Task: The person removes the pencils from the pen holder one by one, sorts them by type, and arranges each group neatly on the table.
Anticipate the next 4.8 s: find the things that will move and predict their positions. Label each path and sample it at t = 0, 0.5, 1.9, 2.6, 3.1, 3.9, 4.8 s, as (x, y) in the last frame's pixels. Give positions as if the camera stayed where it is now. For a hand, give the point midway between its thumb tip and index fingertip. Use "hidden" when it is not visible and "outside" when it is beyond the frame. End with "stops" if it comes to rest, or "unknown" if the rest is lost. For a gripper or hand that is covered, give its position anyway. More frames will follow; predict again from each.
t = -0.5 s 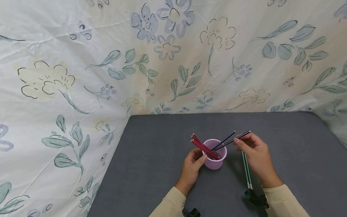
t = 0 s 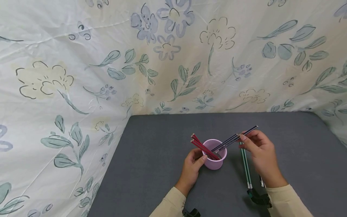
dark blue pencil: (237, 139) (243, 139) (255, 141) (261, 147) (265, 157) (269, 163) (259, 166)
right hand: (244, 137) (250, 135) (261, 137) (267, 137) (266, 143) (270, 150) (268, 148)

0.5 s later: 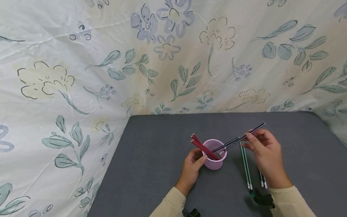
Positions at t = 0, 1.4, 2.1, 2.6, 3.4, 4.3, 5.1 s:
dark blue pencil: (242, 139) (254, 141) (261, 147) (265, 157) (268, 163) (258, 165) (258, 165)
right hand: (250, 135) (261, 137) (267, 137) (266, 143) (270, 150) (268, 148) (250, 143)

